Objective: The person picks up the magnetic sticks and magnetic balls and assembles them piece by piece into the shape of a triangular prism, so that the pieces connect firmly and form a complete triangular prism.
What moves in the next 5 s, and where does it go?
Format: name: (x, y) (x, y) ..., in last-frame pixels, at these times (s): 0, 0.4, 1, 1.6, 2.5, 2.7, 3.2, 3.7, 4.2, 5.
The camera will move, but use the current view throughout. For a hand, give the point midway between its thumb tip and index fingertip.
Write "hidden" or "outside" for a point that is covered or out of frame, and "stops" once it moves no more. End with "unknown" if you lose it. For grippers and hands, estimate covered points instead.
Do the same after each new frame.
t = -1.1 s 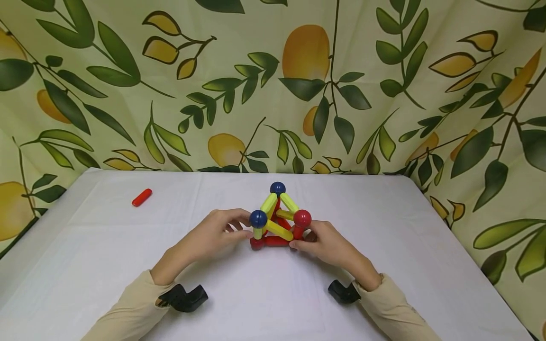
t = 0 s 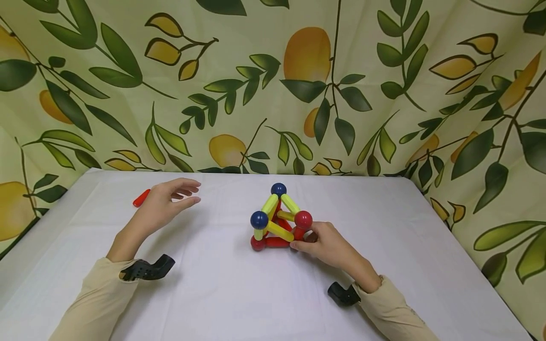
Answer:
short red magnetic stick: (141, 198) (141, 198) (141, 198) (147, 198) (157, 200) (163, 198) (182, 189) (203, 188) (217, 196) (239, 199)
left hand: (199, 194) (182, 188) (152, 190) (146, 199) (158, 202) (166, 199) (184, 190) (204, 192) (217, 198) (242, 202)

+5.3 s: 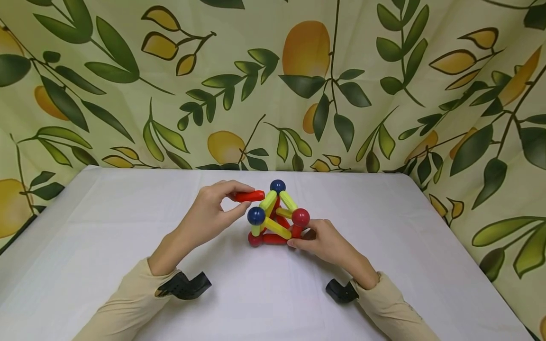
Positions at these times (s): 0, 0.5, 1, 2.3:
short red magnetic stick: (250, 196) (269, 203) (277, 210) (278, 217)
left hand: (253, 200) (273, 208) (280, 214) (267, 224)

